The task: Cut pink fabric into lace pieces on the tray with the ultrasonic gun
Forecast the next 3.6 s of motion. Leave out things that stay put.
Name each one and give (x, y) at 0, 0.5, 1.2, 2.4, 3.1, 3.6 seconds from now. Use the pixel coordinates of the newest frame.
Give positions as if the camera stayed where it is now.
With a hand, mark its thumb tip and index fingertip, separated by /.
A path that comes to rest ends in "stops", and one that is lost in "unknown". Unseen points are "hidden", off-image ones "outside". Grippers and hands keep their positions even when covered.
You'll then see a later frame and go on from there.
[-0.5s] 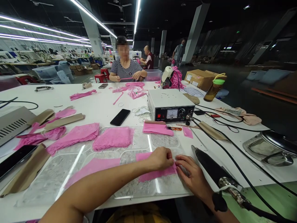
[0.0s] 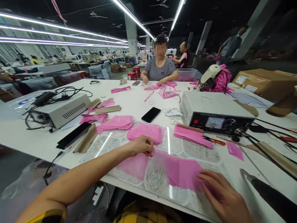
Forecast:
thin pink fabric piece: (169, 166) (144, 165) (128, 163) (131, 163) (133, 164) (134, 162)
left hand: (152, 152)/(150, 148) (134, 150)/(131, 148) (111, 158)/(110, 157) (119, 159)/(124, 155) (120, 168)/(127, 159) (122, 180)/(131, 164)
right hand: (204, 185)/(198, 177) (159, 173)/(157, 175) (141, 174)/(138, 178) (143, 173)/(138, 174) (148, 162)/(143, 159) (147, 166)/(141, 161)

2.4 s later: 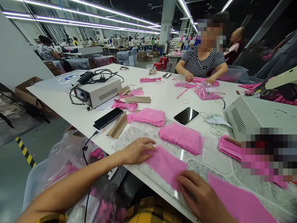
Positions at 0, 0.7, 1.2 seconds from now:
left hand: (152, 155)/(156, 152) (151, 165)/(158, 157) (153, 178)/(164, 165)
right hand: (183, 183)/(176, 181) (187, 171)/(180, 164) (187, 175)/(178, 167)

